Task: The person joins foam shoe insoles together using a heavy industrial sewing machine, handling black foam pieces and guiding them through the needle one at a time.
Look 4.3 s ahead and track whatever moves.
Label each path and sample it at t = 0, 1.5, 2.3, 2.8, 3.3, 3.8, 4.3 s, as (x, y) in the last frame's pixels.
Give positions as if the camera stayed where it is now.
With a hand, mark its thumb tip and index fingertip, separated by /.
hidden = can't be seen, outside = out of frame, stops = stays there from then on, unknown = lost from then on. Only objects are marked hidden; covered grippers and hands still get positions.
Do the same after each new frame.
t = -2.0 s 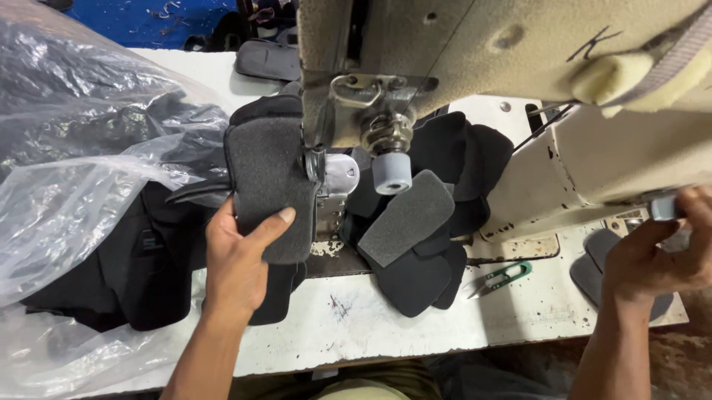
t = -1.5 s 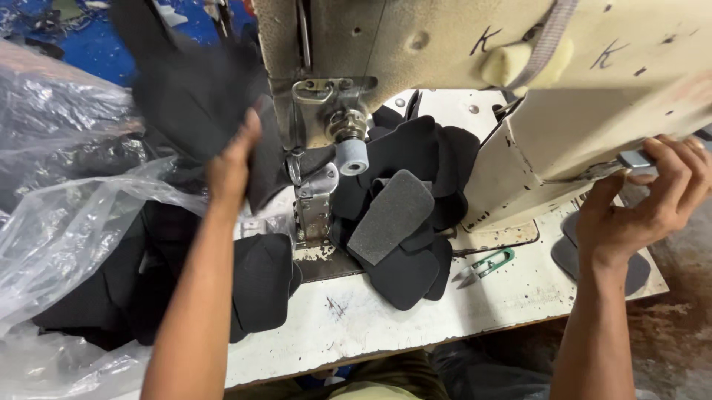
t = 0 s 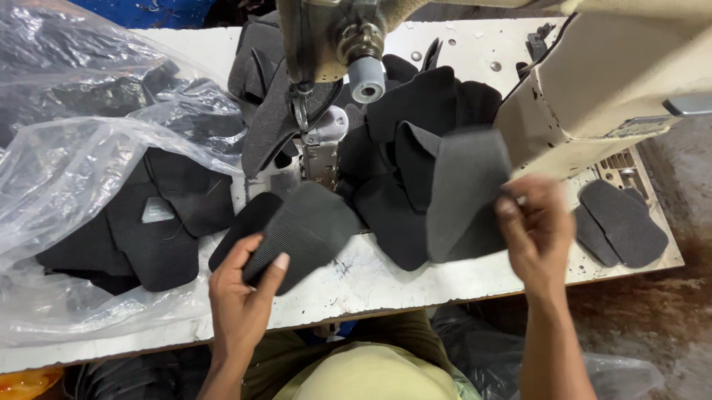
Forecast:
grey foam insole piece: (467, 194) (341, 229) (340, 233) (356, 259) (363, 288) (309, 256) (292, 155)
black fabric insole piece: (303, 236) (330, 286) (330, 253) (329, 228) hidden hidden hidden
left hand: (283, 258)/(274, 240) (309, 242)/(323, 236) (328, 265)/(325, 229) (337, 296)/(295, 232) (337, 328)/(376, 288) (310, 302)/(322, 255) (310, 200)/(283, 126)
right hand: (511, 195)/(527, 186) (342, 259)/(342, 223) (341, 263)/(342, 227) (370, 234)/(372, 223) (370, 254)/(387, 239) (355, 253)/(347, 245) (331, 126)/(341, 117)

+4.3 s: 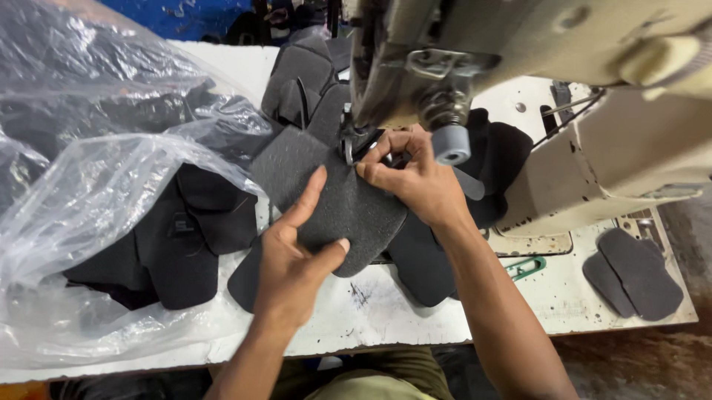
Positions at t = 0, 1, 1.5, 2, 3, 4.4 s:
grey foam insole piece: (328, 200) (309, 141) (302, 128) (283, 170) (283, 172) (322, 172)
left hand: (344, 247)/(323, 172) (282, 191)/(319, 140) (285, 178)/(312, 121) (316, 217)/(314, 176) (261, 198)/(238, 174) (323, 193)/(324, 186)
right hand: (368, 174)/(377, 165) (648, 225)/(666, 212) (678, 192)/(694, 178) (674, 189)/(701, 179) (683, 203)/(692, 198) outside

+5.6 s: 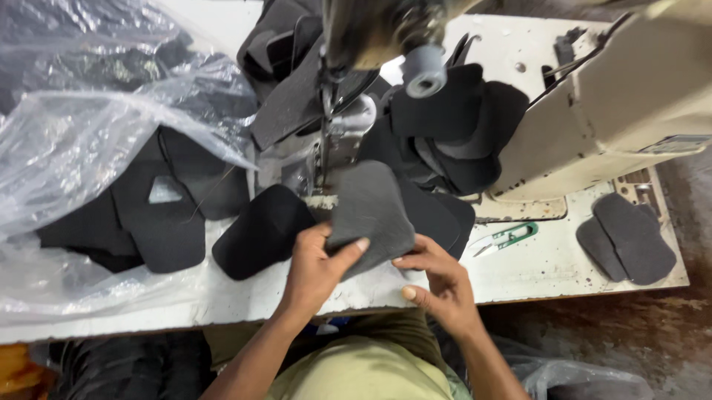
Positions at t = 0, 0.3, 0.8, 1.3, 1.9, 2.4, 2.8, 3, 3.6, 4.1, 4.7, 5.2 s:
black fabric insole piece: (263, 231) (261, 231) (276, 227) (339, 253) (313, 244) (308, 228) (306, 223) (307, 223) (348, 254) hidden hidden hidden
grey foam insole piece: (370, 217) (367, 246) (373, 258) (372, 222) (361, 231) (345, 235) (342, 234) (343, 235) (373, 276) (328, 270) (307, 159) (315, 136)
left hand: (361, 239)/(367, 230) (312, 248)/(294, 220) (254, 253)/(254, 233) (301, 278)/(327, 256) (318, 272)/(323, 245) (309, 239)/(326, 246) (326, 270)/(328, 238) (329, 273)/(320, 230) (348, 318)/(334, 257) (317, 320)/(346, 271) (321, 221)/(319, 151) (308, 180)/(312, 99)
right hand: (401, 292)/(396, 263) (384, 283)/(375, 269) (391, 288)/(376, 274) (361, 260)/(362, 263) (373, 267)/(368, 241) (346, 263)/(343, 229) (344, 262)/(342, 229) (343, 265)/(343, 223) (383, 253)/(386, 241) (369, 253)/(362, 229) (353, 150)/(353, 142) (351, 102)/(358, 105)

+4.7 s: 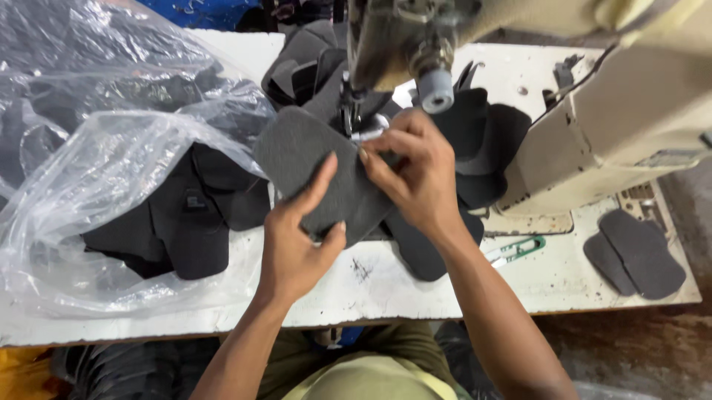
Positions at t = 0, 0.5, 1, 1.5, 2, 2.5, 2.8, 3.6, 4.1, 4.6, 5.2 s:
grey foam insole piece: (323, 176) (325, 139) (310, 95) (315, 91) (300, 110) (304, 125) (310, 110) (328, 159) (328, 120) (330, 131) (342, 131)
grey and black foam insole piece: (423, 247) (423, 247) (423, 247) (423, 247) (423, 247) (423, 247) (423, 247) (423, 247) (423, 247) (423, 247) (428, 222)
left hand: (338, 232)/(337, 167) (325, 194)/(328, 121) (284, 157)/(318, 109) (288, 148)/(311, 100) (304, 175)/(313, 133) (330, 163)/(316, 126) (340, 141)/(321, 108) (317, 197)/(305, 174) (330, 152)/(315, 136) (304, 132)/(304, 138) (312, 163)/(313, 163)
right hand: (367, 165)/(367, 159) (364, 123)/(371, 125) (665, 191)/(678, 183) (662, 173)/(669, 162) unknown

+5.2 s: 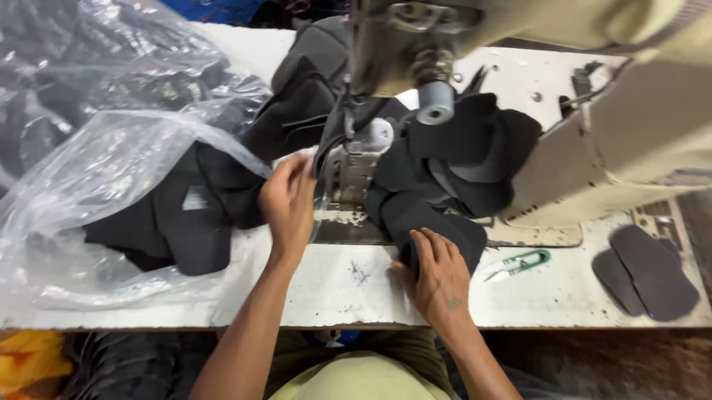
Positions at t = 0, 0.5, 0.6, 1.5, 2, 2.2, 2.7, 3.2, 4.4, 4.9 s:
grey foam insole piece: (337, 133) (321, 126) stops
black insole piece with logo: (191, 220) (174, 208) (172, 211) (313, 306) (351, 251) (353, 258) (330, 234) (326, 233) hidden hidden
grey and black foam insole piece: (425, 228) (435, 225) (443, 219) (399, 242) (396, 273) (428, 220) (360, 241) (357, 242) (361, 278) (324, 202)
grey foam insole piece: hidden hidden hidden (400, 207) (419, 253) stops
left hand: (308, 163)/(311, 162) (235, 170)/(186, 155) (231, 172)/(190, 153) (285, 281)/(284, 259) (343, 287)/(347, 263) (332, 286)/(339, 263) (323, 242)/(341, 254) (343, 277)/(346, 249) (348, 328)/(386, 280) (338, 254)/(347, 195)
right hand: (400, 264)/(416, 231) (438, 237)/(437, 213) (458, 231)/(461, 210) (406, 303)/(411, 255) (383, 252)/(389, 249) (421, 256)/(429, 225) (357, 275)/(359, 234) (355, 275)/(355, 235) (386, 256)/(388, 227) (370, 197)/(367, 196)

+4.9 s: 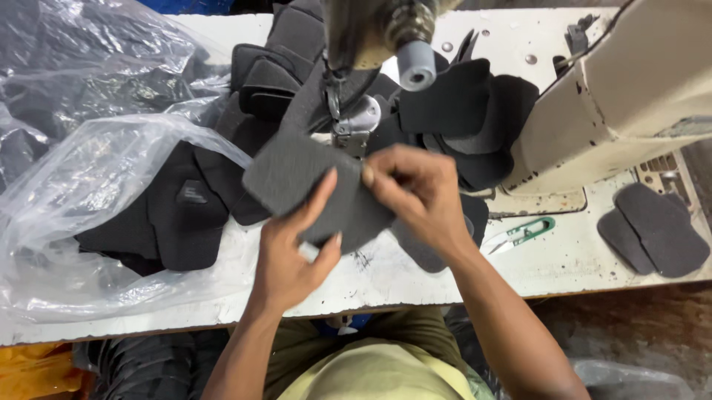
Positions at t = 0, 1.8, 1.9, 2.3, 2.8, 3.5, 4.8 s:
grey and black foam insole piece: (320, 191) (291, 70) (281, 78) (265, 119) (272, 92) (296, 169) (301, 111)
left hand: (338, 244)/(342, 182) (276, 129)/(300, 65) (276, 136)/(296, 75) (314, 162)/(301, 113) (329, 116)/(309, 81) (298, 200)/(282, 175) (319, 133)/(304, 108)
right hand: (366, 182)/(364, 182) (699, 141)/outside (697, 147)/outside (698, 151)/outside (708, 136)/outside (708, 153)/(705, 158) outside

